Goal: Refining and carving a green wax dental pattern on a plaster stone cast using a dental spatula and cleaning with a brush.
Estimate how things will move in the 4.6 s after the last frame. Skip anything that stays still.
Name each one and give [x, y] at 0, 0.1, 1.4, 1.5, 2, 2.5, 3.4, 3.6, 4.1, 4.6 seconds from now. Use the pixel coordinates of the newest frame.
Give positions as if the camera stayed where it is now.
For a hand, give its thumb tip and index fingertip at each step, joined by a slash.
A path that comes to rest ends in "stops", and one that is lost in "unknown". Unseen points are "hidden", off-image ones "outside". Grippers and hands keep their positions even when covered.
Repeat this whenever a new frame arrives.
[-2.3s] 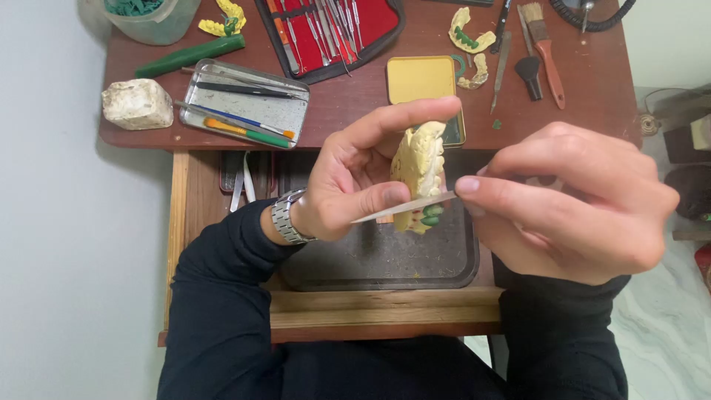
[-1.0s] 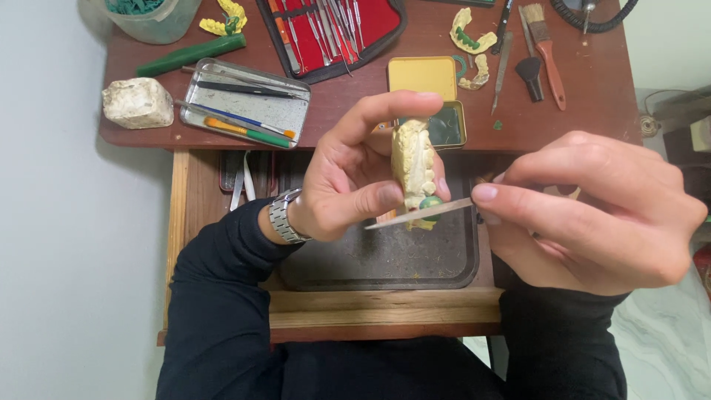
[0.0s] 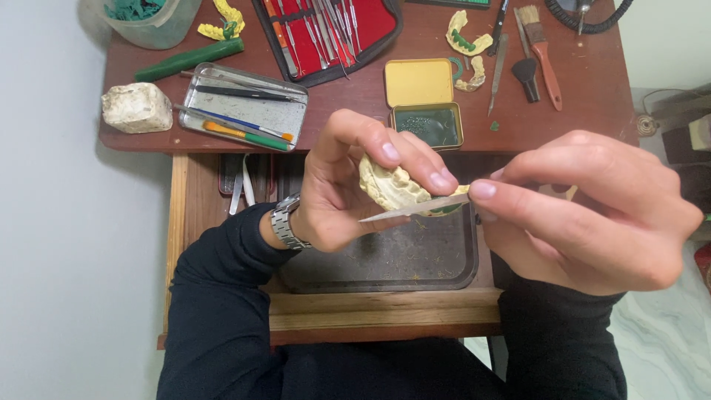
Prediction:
yellow plaster dental cast with green wax: [402, 192] [404, 193] [412, 200] [411, 199] [419, 209] [418, 199] [410, 189] [405, 190] stops
slim pointed metal file: [428, 206] [444, 205] [472, 204] [453, 198] [474, 170] [433, 166] [417, 153] [424, 161] [466, 138] [425, 169]
left hand: [415, 220]/[386, 159] [414, 219]/[388, 159] [415, 226]/[389, 173] [417, 226]/[389, 173] [422, 222]/[398, 203] [417, 204]/[409, 194] [413, 203]/[388, 183] [412, 208]/[385, 185] stops
right hand: [473, 186]/[479, 188] [494, 183]/[496, 186] [522, 202]/[519, 189] [505, 192]/[501, 184] [520, 173]/[539, 165] [474, 194]/[491, 182] [452, 206]/[468, 175] [459, 213]/[471, 180] [497, 193]/[514, 163] [460, 214]/[473, 188]

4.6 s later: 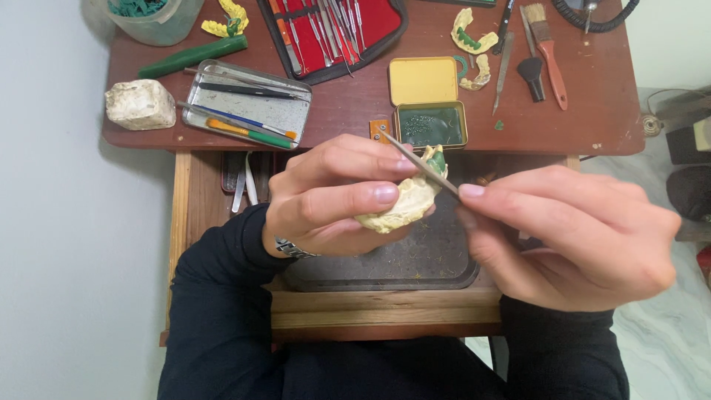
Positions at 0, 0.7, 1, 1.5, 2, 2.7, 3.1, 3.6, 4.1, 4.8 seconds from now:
yellow plaster dental cast with green wax: [411, 197] [406, 190] [407, 192] [408, 191] [415, 203] [416, 204] [419, 204] [424, 200] stops
slim pointed metal file: [429, 171] [424, 163] [426, 167] [418, 158] [483, 153] [460, 176] [455, 177] [437, 171] [472, 166] [441, 176]
left hand: [420, 213]/[390, 192] [418, 204]/[381, 185] [414, 208]/[382, 189] [415, 210]/[385, 192] [418, 227]/[389, 203] [424, 222]/[395, 207] [426, 221]/[405, 194] [432, 215]/[415, 192] [428, 217]/[415, 200] [426, 214]/[417, 203]
right hand: [464, 216]/[477, 191] [457, 216]/[474, 186] [459, 216]/[474, 186] [453, 212]/[469, 182] [507, 201]/[529, 172] [500, 224]/[515, 193] [495, 223]/[510, 196] [469, 220]/[484, 192] [509, 224]/[526, 186] [474, 221]/[488, 195]

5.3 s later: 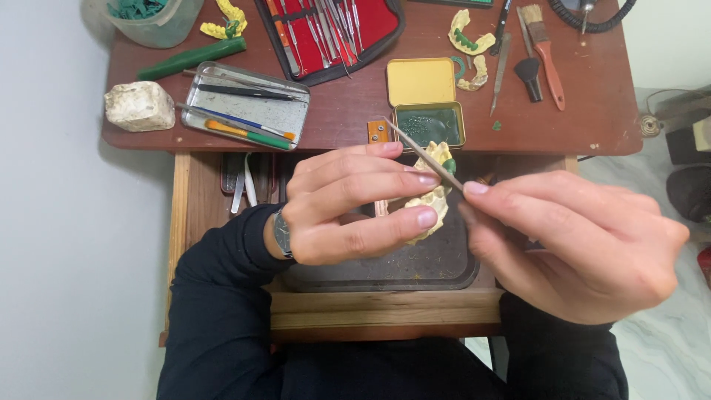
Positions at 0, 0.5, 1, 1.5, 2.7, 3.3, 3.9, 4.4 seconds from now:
yellow plaster dental cast with green wax: [432, 198] [427, 211] [426, 214] [430, 213] [414, 216] [413, 214] [414, 215] [409, 218]
slim pointed metal file: [433, 163] [481, 167] [469, 194] [451, 197] [447, 209] [426, 227] [418, 232] [456, 230]
left hand: [428, 222]/[428, 216] [427, 231]/[410, 215] [427, 231]/[408, 218] [429, 234]/[414, 224] [414, 233]/[377, 182] [412, 233]/[390, 168] [412, 233]/[393, 170] [410, 242]/[393, 166]
right hand: [471, 215]/[479, 187] [514, 218]/[535, 186] [510, 241]/[522, 207] [495, 237]/[504, 211] [487, 200]/[502, 186] [474, 219]/[475, 196] [471, 226]/[464, 205] [509, 216]/[503, 202]

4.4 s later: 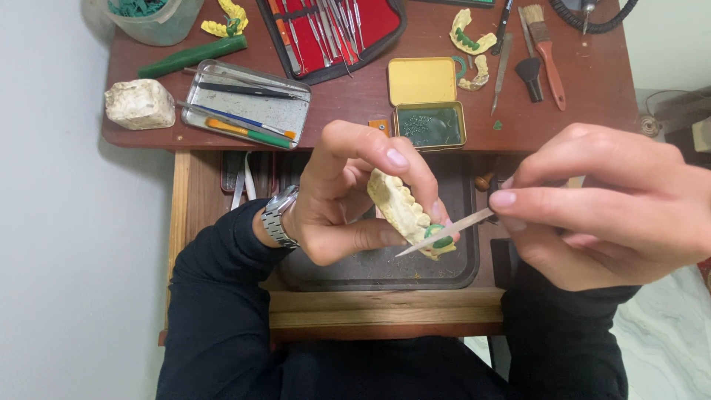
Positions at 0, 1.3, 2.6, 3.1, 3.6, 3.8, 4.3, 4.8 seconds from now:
slim pointed metal file: [455, 228] [420, 253] [423, 244] [450, 220] [477, 223] [466, 223] [441, 230] [415, 227]
left hand: [409, 240]/[391, 163] [401, 245]/[409, 140] [403, 240]/[390, 141] [401, 242]/[396, 139] [402, 239]/[394, 133] [399, 236]/[395, 136] [395, 229]/[405, 131] [395, 230]/[402, 133]
right hand: [508, 214]/[502, 199] [463, 233]/[455, 219] [456, 225]/[468, 213] [496, 206]/[496, 189] [528, 223]/[523, 196] [510, 210]/[514, 199] [488, 221]/[490, 208] [454, 210]/[463, 204]

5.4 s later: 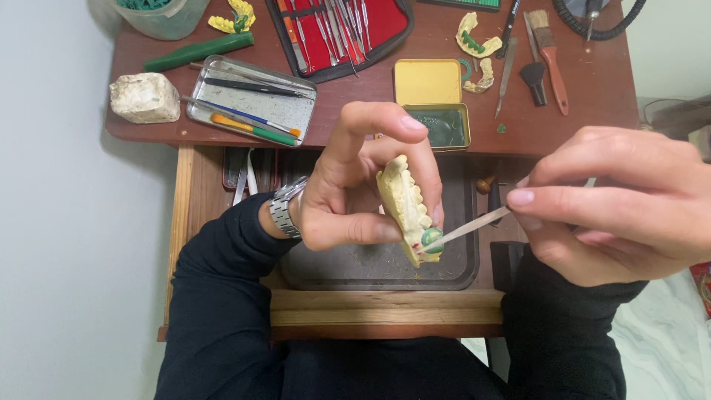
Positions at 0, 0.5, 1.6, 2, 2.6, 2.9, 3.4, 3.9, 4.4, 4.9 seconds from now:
yellow plaster dental cast with green wax: [409, 210] [410, 212] [406, 211] [405, 211] [404, 214] [404, 214] [407, 221] [411, 208] [430, 191] [430, 190]
slim pointed metal file: [475, 224] [424, 247] [417, 248] [432, 247] [459, 242] [422, 252] [410, 258] [490, 231] [488, 217] [449, 224]
left hand: [406, 233]/[415, 125] [404, 236]/[427, 129] [401, 237]/[414, 126] [402, 237]/[414, 132] [404, 239]/[408, 135] [405, 242]/[413, 135] [398, 246]/[423, 142] [407, 258]/[425, 130] [411, 224]/[453, 132] [413, 221]/[452, 134]
right hand: [527, 224]/[519, 198] [462, 232]/[468, 219] [457, 231]/[463, 221] [464, 233]/[470, 221] [506, 221]/[501, 203] [464, 232]/[463, 220] [458, 241]/[449, 228] [530, 212]/[529, 194] [536, 203]/[532, 188] [496, 215]/[491, 194]

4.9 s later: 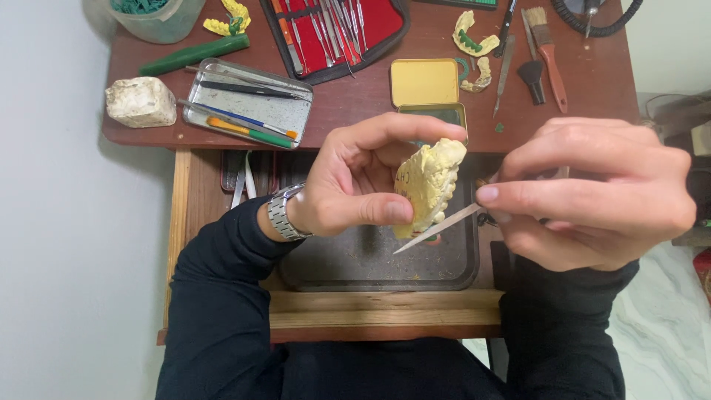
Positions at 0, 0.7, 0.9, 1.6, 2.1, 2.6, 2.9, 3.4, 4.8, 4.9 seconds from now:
yellow plaster dental cast with green wax: [427, 189] [423, 185] [419, 184] [413, 203] [425, 248] [419, 241] [421, 239] [421, 232] [421, 238] [426, 238]
slim pointed metal file: [447, 223] [449, 216] [450, 241] [508, 188] [507, 190] [452, 189] [453, 189] [437, 192] [452, 204] [444, 195]
left hand: [411, 220]/[449, 133] [409, 216]/[441, 127] [408, 215]/[422, 124] [414, 246]/[400, 147] [385, 241]/[421, 216] [395, 241]/[374, 258] [410, 242]/[379, 257] [405, 235]/[386, 251] [409, 238]/[379, 248] [417, 235]/[387, 249]
right hand: [494, 214]/[488, 192] [495, 217]/[494, 191] [495, 217]/[492, 207] [546, 175]/[551, 153] [543, 179]/[549, 157] [502, 201]/[506, 182] [499, 216]/[507, 202] [474, 220]/[490, 214] [502, 252]/[504, 220] [485, 233]/[497, 216]

